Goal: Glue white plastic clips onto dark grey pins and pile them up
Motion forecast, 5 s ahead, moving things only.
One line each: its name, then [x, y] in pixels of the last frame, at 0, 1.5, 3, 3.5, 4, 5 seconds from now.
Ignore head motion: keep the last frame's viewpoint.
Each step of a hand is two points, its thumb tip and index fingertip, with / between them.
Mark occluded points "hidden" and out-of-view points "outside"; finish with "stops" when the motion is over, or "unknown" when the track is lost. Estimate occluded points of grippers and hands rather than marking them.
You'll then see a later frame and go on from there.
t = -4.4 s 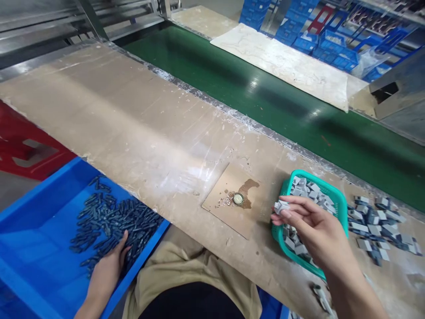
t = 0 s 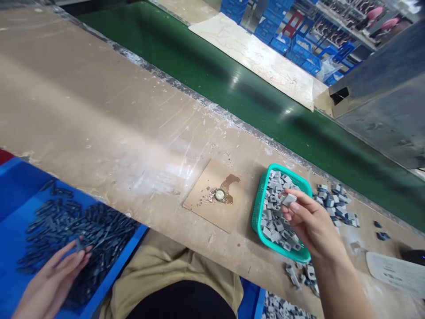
white plastic clip: [289, 200] [227, 205] [225, 232] hidden hidden hidden
dark grey pin: hidden [190, 227] [221, 225] hidden hidden hidden
right hand: [287, 202]/[283, 190] [226, 207]/[226, 200] [223, 234]/[218, 227] [339, 208]/[350, 207] [282, 211]/[282, 209] [222, 202]/[217, 195]

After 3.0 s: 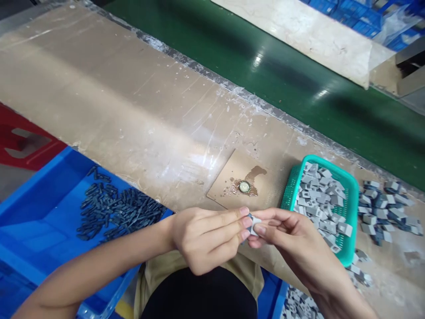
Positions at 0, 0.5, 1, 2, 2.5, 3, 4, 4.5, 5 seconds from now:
white plastic clip: hidden hidden hidden [240, 188] [254, 201] [252, 220] hidden hidden hidden
dark grey pin: hidden hidden hidden [146, 234] [210, 220] [238, 218] hidden hidden hidden
right hand: [253, 227]/[246, 219] [395, 209]/[410, 209] [316, 208]/[315, 205] [247, 194]/[241, 186] [255, 206]/[255, 195] [252, 230]/[250, 213] [355, 200]/[358, 192] [312, 196]/[306, 191] [292, 197]/[290, 183]

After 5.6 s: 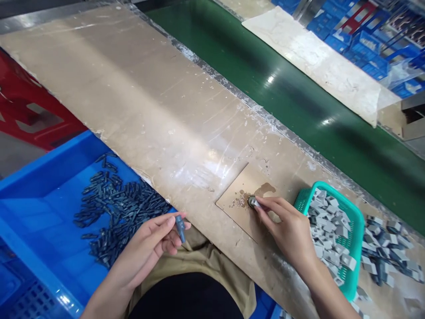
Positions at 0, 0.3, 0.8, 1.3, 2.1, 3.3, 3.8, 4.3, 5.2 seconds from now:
white plastic clip: [254, 202] [266, 201] [265, 231] [258, 235] [280, 245] hidden hidden hidden hidden
dark grey pin: [181, 229] [199, 230] [242, 228] [247, 231] [256, 239] hidden hidden hidden hidden
white plastic clip: hidden hidden hidden hidden hidden hidden hidden [329, 219] [267, 209]
dark grey pin: hidden hidden hidden hidden hidden hidden hidden [116, 215] [213, 231]
left hand: [180, 219]/[185, 214] [198, 222]/[201, 218] [252, 236]/[242, 212] [249, 231]/[249, 230] [250, 234]/[254, 251] unknown
right hand: [259, 207]/[256, 201] [268, 207]/[267, 199] [266, 238]/[266, 227] [257, 242]/[258, 233] [278, 247]/[283, 250] [418, 254]/[424, 259] [325, 217]/[321, 214] [327, 223]/[328, 212] [267, 216]/[267, 206]

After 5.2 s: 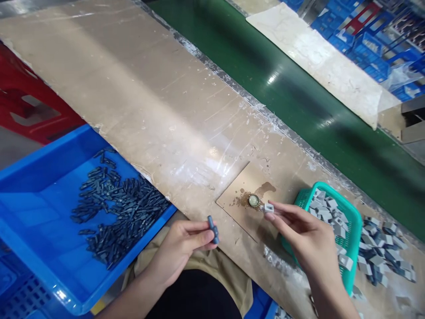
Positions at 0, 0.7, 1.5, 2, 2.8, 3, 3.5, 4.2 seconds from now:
white plastic clip: [268, 208] [256, 238] hidden hidden hidden hidden hidden hidden
dark grey pin: [213, 229] [248, 236] hidden hidden hidden hidden hidden hidden
white plastic clip: hidden hidden hidden [313, 216] [259, 201] [258, 204] [268, 213] [255, 260]
dark grey pin: hidden hidden hidden hidden [106, 210] [127, 212] [200, 221] [244, 238]
left hand: [218, 232]/[219, 225] [251, 240]/[249, 241] unknown
right hand: [268, 216]/[267, 206] [256, 249]/[255, 237] [392, 245]/[406, 248] [312, 213]/[312, 211] [265, 209]/[262, 200] [260, 208]/[258, 201] [268, 218]/[272, 210] [257, 263]/[258, 257]

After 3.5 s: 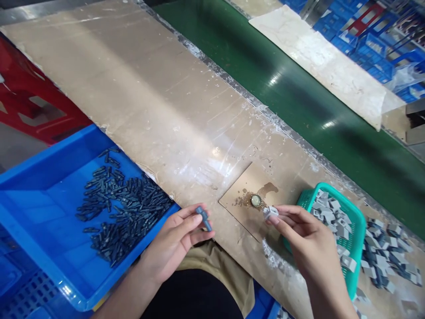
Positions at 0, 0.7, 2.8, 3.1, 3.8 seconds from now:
white plastic clip: [271, 213] [259, 257] hidden hidden hidden
dark grey pin: [204, 219] [247, 236] hidden hidden hidden
white plastic clip: hidden hidden hidden [331, 222] [259, 200]
dark grey pin: hidden hidden hidden [120, 200] [213, 215]
left hand: [205, 217]/[208, 208] [234, 261]/[247, 249] unknown
right hand: [271, 218]/[274, 210] [261, 260]/[261, 255] [319, 217]/[320, 214] [336, 222]/[332, 209] [263, 205]/[260, 196]

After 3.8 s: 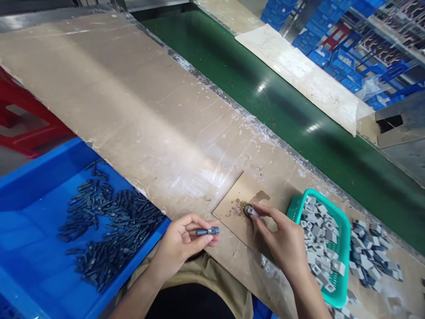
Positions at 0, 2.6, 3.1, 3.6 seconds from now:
white plastic clip: hidden hidden [278, 218] [250, 211]
dark grey pin: hidden hidden [114, 236] [186, 236]
right hand: [256, 216]/[253, 206] [311, 225]/[308, 224] [280, 225]/[279, 215] [256, 218]/[252, 207]

